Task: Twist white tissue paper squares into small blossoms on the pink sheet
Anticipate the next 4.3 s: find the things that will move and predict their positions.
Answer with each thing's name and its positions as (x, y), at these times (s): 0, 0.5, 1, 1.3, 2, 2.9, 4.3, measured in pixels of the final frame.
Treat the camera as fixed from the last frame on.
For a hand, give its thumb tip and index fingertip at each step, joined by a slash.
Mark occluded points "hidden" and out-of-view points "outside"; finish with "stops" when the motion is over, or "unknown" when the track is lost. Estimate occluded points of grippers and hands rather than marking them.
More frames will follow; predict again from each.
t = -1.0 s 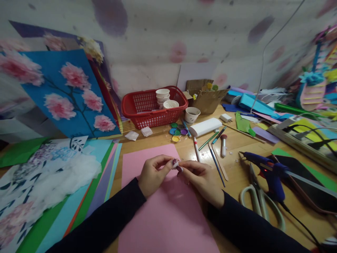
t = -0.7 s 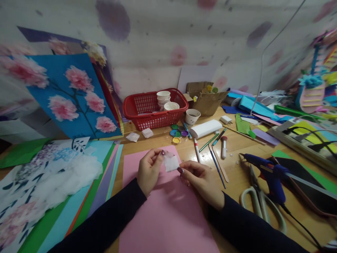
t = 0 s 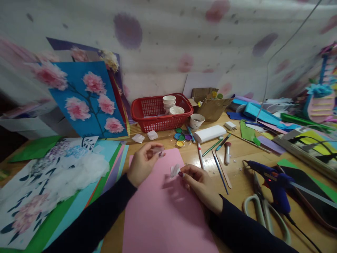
left hand: (160, 153)/(161, 148) (131, 149)/(135, 146) (178, 166)/(184, 167) (173, 164)/(184, 167) (182, 171)/(183, 169) (158, 153)/(158, 150) (181, 168)/(176, 170)

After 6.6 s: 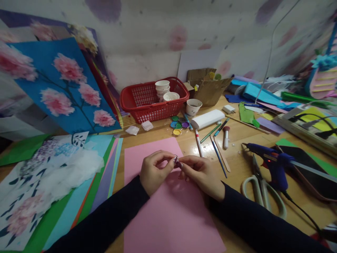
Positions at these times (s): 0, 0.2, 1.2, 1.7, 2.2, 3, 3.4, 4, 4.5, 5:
left hand: (175, 160)/(176, 160) (173, 157)/(174, 159) (161, 147)/(160, 148) (159, 146)/(157, 147) (166, 149)/(164, 151) (172, 155)/(174, 147) (177, 161)/(172, 147) (165, 146)/(158, 141) (175, 158)/(167, 143) (170, 162)/(176, 157)
right hand: (178, 164)/(173, 163) (178, 163)/(173, 162) (178, 162)/(175, 164) (178, 160)/(176, 164) (178, 162)/(180, 167) (182, 158)/(180, 165) (184, 155)/(181, 163) (180, 159)/(181, 166) (184, 155)/(183, 161) (185, 155)/(185, 161)

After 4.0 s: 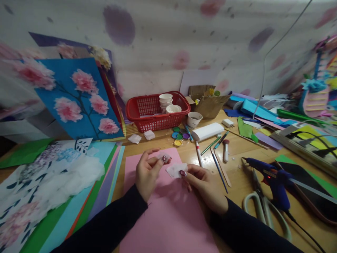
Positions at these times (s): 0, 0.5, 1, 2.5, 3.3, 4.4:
white tissue paper square: (177, 170) (179, 168) (182, 169) (173, 171) (185, 163) (181, 177)
left hand: (166, 157)/(160, 152) (176, 170)/(168, 154) (171, 174)/(177, 168) (95, 151)/(94, 146) (185, 169)/(180, 168) (185, 185)/(177, 169)
right hand: (181, 171)/(182, 178) (185, 166)/(183, 172) (186, 166)/(185, 173) (176, 168)/(177, 166) (186, 165)/(188, 159) (184, 174)/(184, 189)

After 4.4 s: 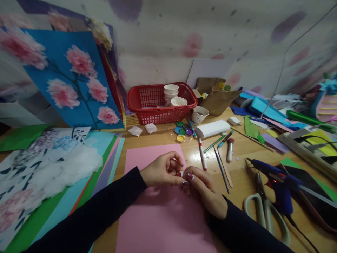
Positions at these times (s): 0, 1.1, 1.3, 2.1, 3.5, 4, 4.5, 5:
white tissue paper square: (184, 175) (184, 169) (183, 166) (184, 164) (177, 155) (182, 174) (183, 171) (185, 168)
left hand: (188, 184)/(180, 166) (186, 175)/(183, 164) (184, 169)/(182, 157) (182, 168)/(181, 148) (174, 156)/(172, 144) (188, 171)/(181, 156) (186, 170)/(182, 154) (184, 170)/(179, 148)
right hand: (188, 172)/(186, 187) (188, 170)/(185, 177) (188, 168)/(184, 172) (187, 167)/(186, 169) (189, 165)/(190, 166) (184, 177)/(184, 182) (187, 173)/(185, 181) (190, 169)/(186, 177)

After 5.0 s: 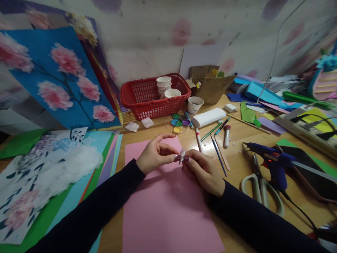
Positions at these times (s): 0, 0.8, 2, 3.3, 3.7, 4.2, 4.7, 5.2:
white tissue paper square: (182, 156) (180, 155) (180, 153) (162, 146) (165, 144) (162, 157) (160, 157) (170, 160)
left hand: (180, 158)/(175, 138) (178, 155)/(173, 134) (178, 152)/(180, 155) (160, 142)/(161, 145) (159, 141)/(161, 143) (158, 149)/(155, 149) (158, 148)/(156, 149) (169, 156)/(166, 158)
right hand: (186, 157)/(183, 165) (186, 156)/(185, 165) (185, 154)/(181, 159) (181, 165)/(173, 161) (180, 164)/(170, 162) (179, 164)/(171, 164) (182, 155)/(176, 165) (187, 153)/(178, 165)

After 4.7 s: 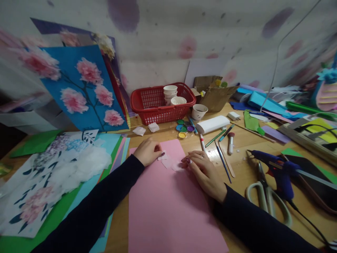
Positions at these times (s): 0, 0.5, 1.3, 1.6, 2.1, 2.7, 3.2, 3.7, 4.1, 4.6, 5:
white tissue paper square: (166, 161) (175, 164) (167, 171) (175, 164) (186, 167) (188, 165) hidden hidden hidden hidden hidden
white tissue paper square: (139, 131) (139, 131) (139, 131) (139, 131) (139, 131) (139, 131) (139, 131) (141, 132) (170, 136) (188, 167) (189, 169)
left hand: (164, 152)/(162, 153) (175, 160)/(172, 162) (169, 168)/(166, 167) (179, 162)/(174, 161) (191, 166)/(181, 164) (193, 162)/(181, 161) (108, 144)/(107, 141) (141, 128)/(139, 125) (162, 141)/(164, 136) (187, 167)/(187, 170) (187, 169)/(188, 168)
right hand: (188, 159)/(182, 168) (193, 157)/(184, 168) (187, 166)/(188, 169) (189, 164)/(189, 165) (192, 163)/(192, 163) (192, 163)/(190, 167) (185, 169)/(181, 170) (185, 172)/(183, 176) (196, 155)/(181, 160) (198, 150)/(179, 158) (198, 151)/(178, 154)

